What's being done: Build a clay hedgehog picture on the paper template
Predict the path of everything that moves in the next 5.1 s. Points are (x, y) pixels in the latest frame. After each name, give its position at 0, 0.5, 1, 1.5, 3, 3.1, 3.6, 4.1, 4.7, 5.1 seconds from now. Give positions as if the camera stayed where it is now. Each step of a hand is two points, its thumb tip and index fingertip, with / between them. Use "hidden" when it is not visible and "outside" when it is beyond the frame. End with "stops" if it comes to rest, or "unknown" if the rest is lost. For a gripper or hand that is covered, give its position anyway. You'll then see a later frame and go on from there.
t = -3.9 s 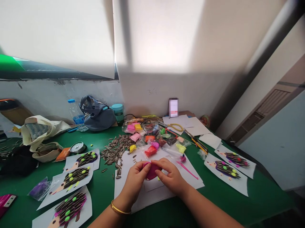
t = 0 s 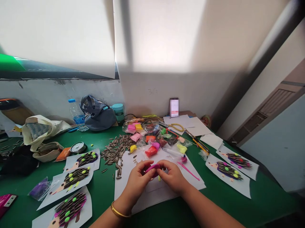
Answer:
flat magenta clay piece: (153, 169) (155, 173) (155, 171) (155, 171) (156, 176) (156, 176) (155, 175) (158, 174) stops
left hand: (155, 168)/(155, 164) (156, 169)/(155, 168) (154, 167)/(153, 163) (154, 166)/(153, 165) (154, 169)/(154, 167) (155, 170)/(155, 172) (155, 171)/(158, 168) (155, 172)/(160, 163) (154, 171)/(157, 162) (153, 169)/(153, 162)
right hand: (156, 170)/(154, 170) (155, 172)/(154, 174) (156, 170)/(155, 170) (156, 170)/(156, 169) (155, 174)/(154, 176) (155, 175)/(153, 177) (155, 175)/(151, 176) (156, 171)/(154, 170) (157, 170)/(156, 170) (157, 171)/(157, 170)

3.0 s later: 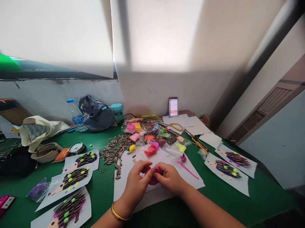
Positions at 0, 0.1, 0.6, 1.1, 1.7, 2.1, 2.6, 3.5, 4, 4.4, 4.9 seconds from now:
flat magenta clay piece: (155, 175) (155, 175) (154, 174) (157, 173) (156, 173) (157, 171) (158, 172) (153, 171) (154, 169) (156, 169) (157, 173)
left hand: (153, 169)/(153, 166) (154, 169)/(154, 171) (154, 170)/(157, 168) (154, 172)/(159, 163) (153, 171)/(156, 161) (152, 169)/(152, 162) (153, 172)/(157, 163) (153, 167)/(152, 166) (156, 169)/(152, 168) (159, 173)/(155, 171) (154, 172)/(156, 162)
right hand: (154, 174)/(153, 175) (154, 175)/(152, 176) (154, 175)/(150, 175) (155, 171)/(153, 170) (156, 170)/(155, 169) (156, 171)/(156, 169) (156, 170)/(156, 170) (157, 169)/(152, 170) (156, 169)/(153, 165) (157, 166)/(155, 168) (155, 168)/(153, 169)

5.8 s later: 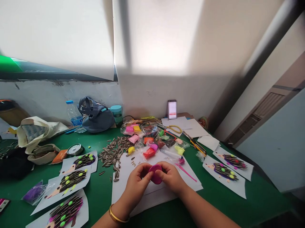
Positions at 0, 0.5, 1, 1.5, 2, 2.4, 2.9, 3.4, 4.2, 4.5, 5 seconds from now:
right hand: (155, 170)/(154, 171) (153, 176)/(152, 176) (153, 177)/(151, 176) (155, 169)/(154, 171) stops

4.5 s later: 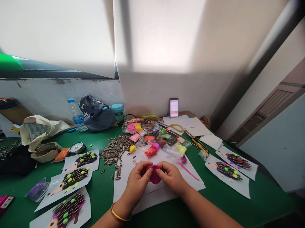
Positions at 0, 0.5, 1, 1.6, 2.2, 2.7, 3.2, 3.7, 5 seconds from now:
left hand: (153, 168)/(153, 166) (154, 169)/(155, 167) (155, 171)/(158, 164) (154, 171)/(156, 163) (154, 171)/(153, 163) (158, 174)/(155, 166) (157, 171)/(156, 171) (155, 170)/(155, 169) (154, 169)/(152, 170)
right hand: (156, 170)/(155, 173) (157, 170)/(156, 173) (158, 168)/(156, 171) (157, 168)/(156, 171) (157, 167)/(156, 169) (156, 170)/(157, 170) (157, 168)/(158, 171) (157, 169)/(158, 171) (159, 164)/(157, 169)

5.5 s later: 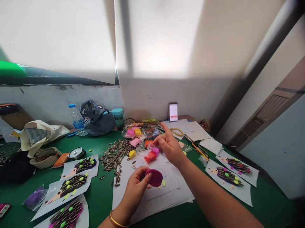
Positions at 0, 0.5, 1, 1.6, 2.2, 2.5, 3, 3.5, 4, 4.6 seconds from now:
left hand: (153, 173)/(153, 174) (154, 174)/(151, 171) (155, 176)/(152, 168) (155, 179)/(158, 173) (154, 176)/(155, 175) (155, 178)/(157, 174) (155, 178)/(155, 174) (156, 178)/(155, 173) (156, 178)/(154, 177) (155, 177)/(152, 167)
right hand: (158, 139)/(159, 126) (157, 175)/(156, 179) (156, 178)/(156, 179) (157, 179)/(157, 182) (157, 177)/(157, 180) (157, 178)/(158, 182) (156, 179)/(157, 182) (157, 179)/(156, 181) (156, 181)/(155, 182) (157, 178)/(157, 181)

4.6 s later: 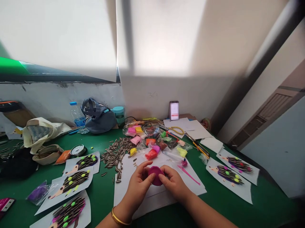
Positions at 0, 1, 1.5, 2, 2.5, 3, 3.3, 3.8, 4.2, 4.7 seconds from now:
flat magenta clay piece: (156, 175) (157, 177) (155, 172) (156, 175) (155, 177) (156, 180) (158, 184) (156, 180) stops
left hand: (156, 173)/(153, 164) (155, 173)/(155, 166) (155, 172)/(152, 164) (156, 172)/(155, 171) (155, 171)/(156, 172) (158, 174)/(158, 174) (161, 178)/(161, 178) (158, 173)/(158, 175) (159, 175)/(159, 175) (157, 173)/(157, 174)
right hand: (158, 175)/(157, 178) (158, 174)/(157, 176) (157, 176)/(156, 174) (159, 175)/(158, 175) (160, 174)/(156, 166) (163, 174)/(154, 170) (163, 176)/(153, 173) (163, 174)/(155, 169) (161, 175)/(154, 171) (165, 171)/(156, 170)

